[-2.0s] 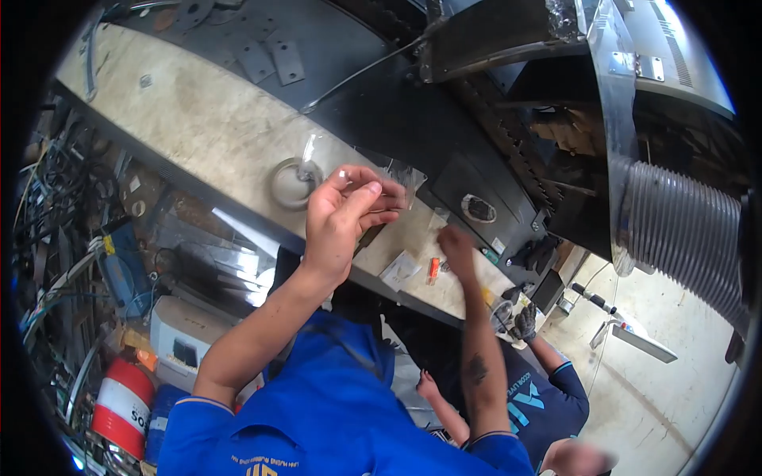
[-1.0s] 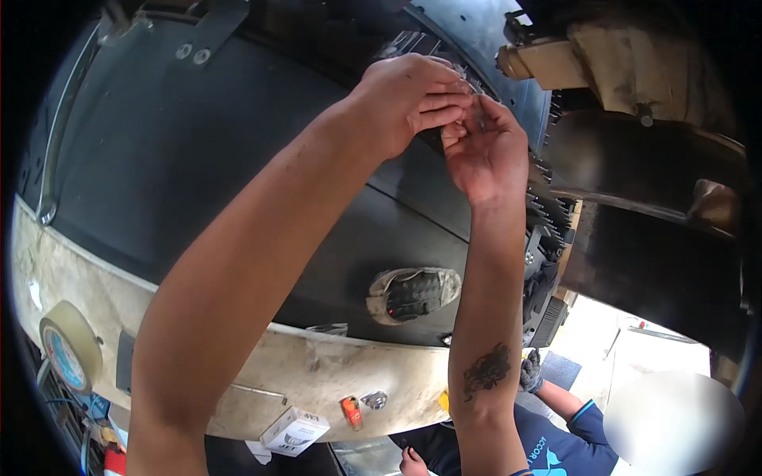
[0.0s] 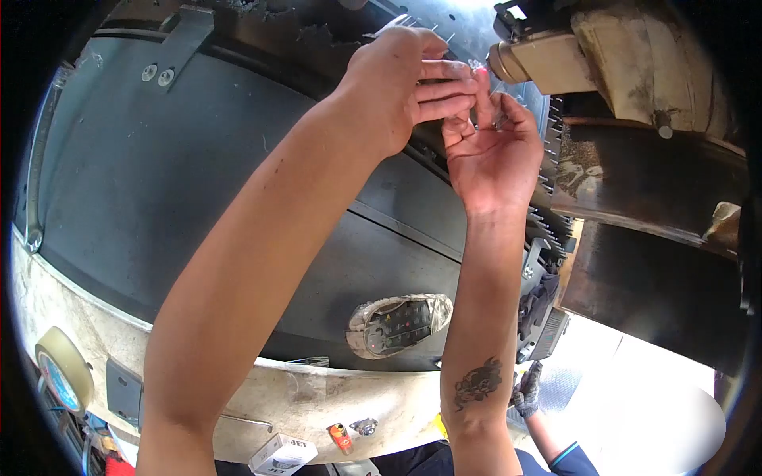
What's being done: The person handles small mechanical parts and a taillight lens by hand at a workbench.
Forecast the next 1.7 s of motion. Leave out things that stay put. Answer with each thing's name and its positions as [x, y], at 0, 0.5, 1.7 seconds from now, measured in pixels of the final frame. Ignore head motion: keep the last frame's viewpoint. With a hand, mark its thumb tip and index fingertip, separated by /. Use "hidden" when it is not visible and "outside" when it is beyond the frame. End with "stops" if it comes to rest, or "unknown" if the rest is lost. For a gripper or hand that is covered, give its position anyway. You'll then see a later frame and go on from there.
left hand: [432, 47]/[449, 57] [433, 45]/[448, 52] [400, 18]/[413, 32]
right hand: [512, 103]/[499, 93] [510, 105]/[499, 96] [546, 120]/[512, 108]

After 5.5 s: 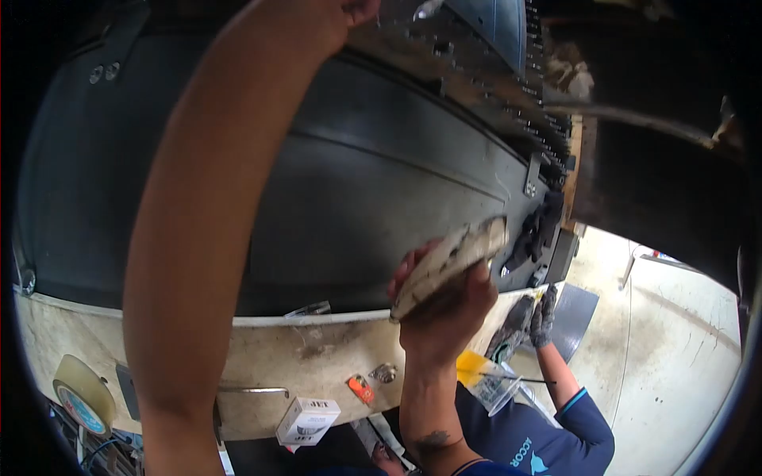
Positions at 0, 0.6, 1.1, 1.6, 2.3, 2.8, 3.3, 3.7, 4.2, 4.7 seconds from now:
plastic-wrapped remote control: [450, 265] [358, 278] [367, 269] stops
right hand: [490, 268]/[427, 244] [362, 281]/[379, 248] [460, 5]/[421, 5] [467, 8]/[462, 14] [467, 13]/[464, 21] [467, 16]/[466, 25] [464, 20]/[458, 13] [548, 17]/[527, 3] [580, 37]/outside [599, 65]/outside

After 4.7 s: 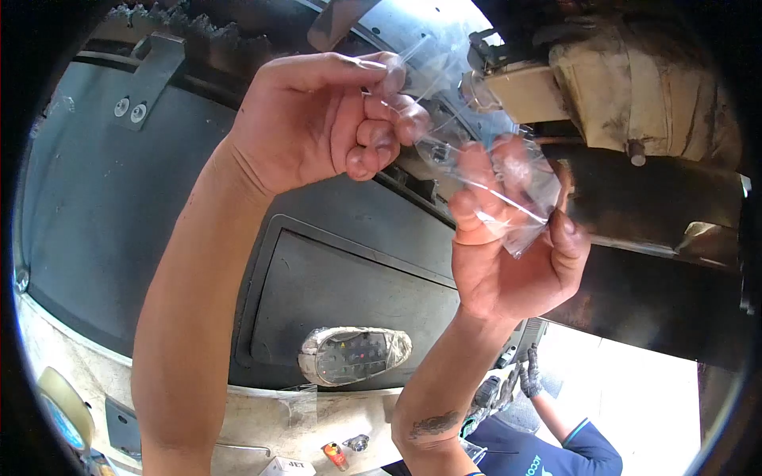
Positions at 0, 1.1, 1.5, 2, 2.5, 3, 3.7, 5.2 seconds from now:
clear adhesive tape strip: [472, 152] [410, 112] [417, 97] [423, 85] [424, 83] [426, 83] [422, 79] [432, 93]
left hand: [366, 60]/[411, 76] [344, 56]/[359, 68] [345, 51]/[360, 63] [358, 48]/[362, 59] [364, 46]/[372, 54] [358, 39]/[367, 54] [350, 38]/[370, 50] [355, 44]/[375, 54]
right hand: [572, 232]/[563, 149] [478, 150]/[468, 144] [480, 137]/[467, 123] [486, 130]/[472, 118] [490, 131]/[484, 125] [489, 131]/[481, 124] [484, 130]/[463, 107] [536, 162]/[498, 159]

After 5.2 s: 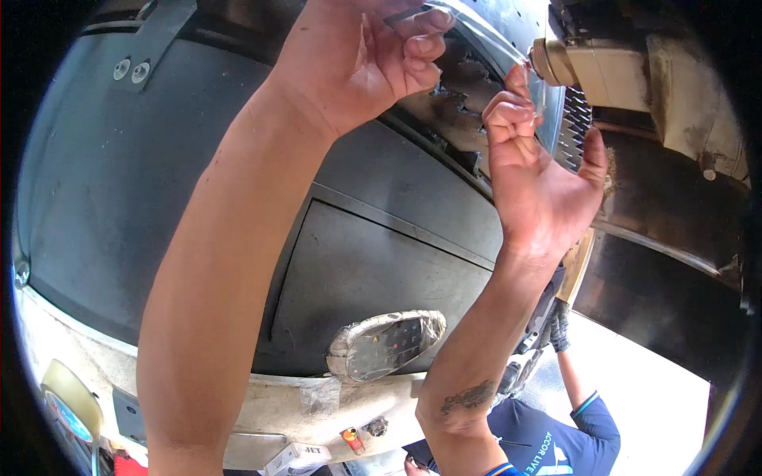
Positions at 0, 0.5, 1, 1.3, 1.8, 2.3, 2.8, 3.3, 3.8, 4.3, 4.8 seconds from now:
long metal hex key: [256, 433] [256, 433] [299, 445] [316, 449] hidden hidden hidden hidden hidden hidden hidden

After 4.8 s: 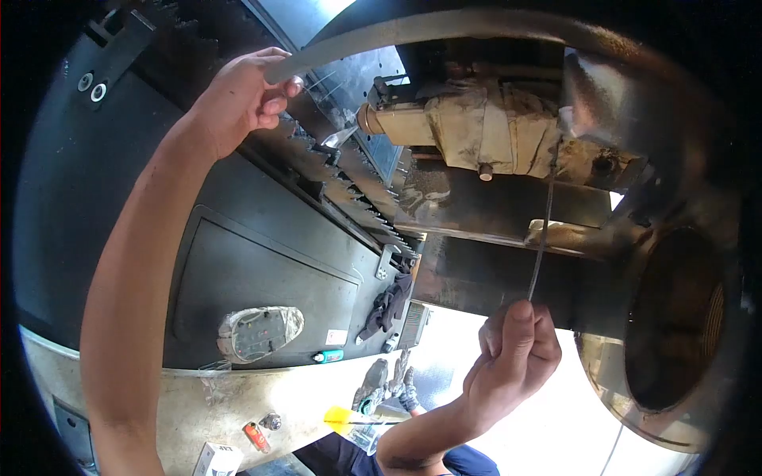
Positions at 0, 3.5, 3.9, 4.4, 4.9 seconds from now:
clear adhesive tape strip: [333, 113] [336, 142] [334, 118] stops
plastic-wrapped remote control: [260, 333] [308, 336] [314, 340] [251, 355] [251, 355]
long metal hex key: [547, 221] [184, 367] stops
left hand: [288, 52]/[302, 68] [295, 68]/[289, 81] [303, 76]/[288, 86] [303, 75]/[289, 90] [301, 72]/[290, 84]
right hand: [527, 303]/[503, 334] [339, 333]/[294, 322] [338, 328]/[302, 330] [259, 354]/[268, 327] [353, 143]/[332, 135]

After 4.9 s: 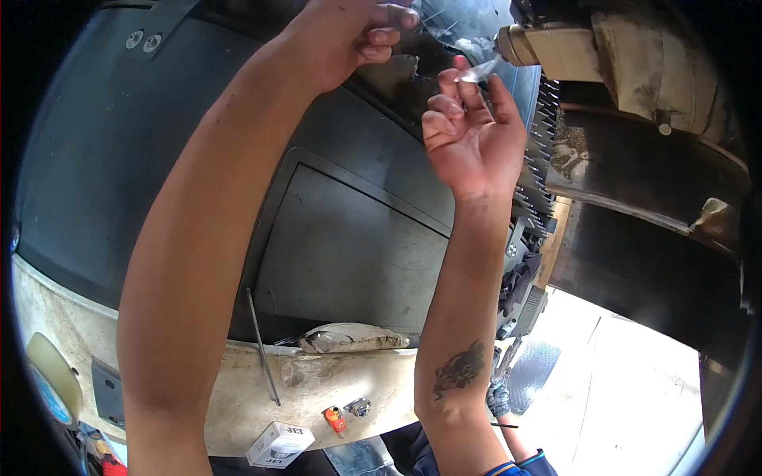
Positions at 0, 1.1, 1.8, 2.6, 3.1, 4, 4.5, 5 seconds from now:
clear adhesive tape strip: [467, 45] [450, 64] [469, 94] hidden hidden hidden [420, 457] [441, 60]
left hand: outside/[401, 3] outside/[385, 6] [425, 21]/[417, 31] unknown
right hand: [491, 82]/[465, 71] [498, 111]/[491, 111] [518, 155]/[504, 150] unknown

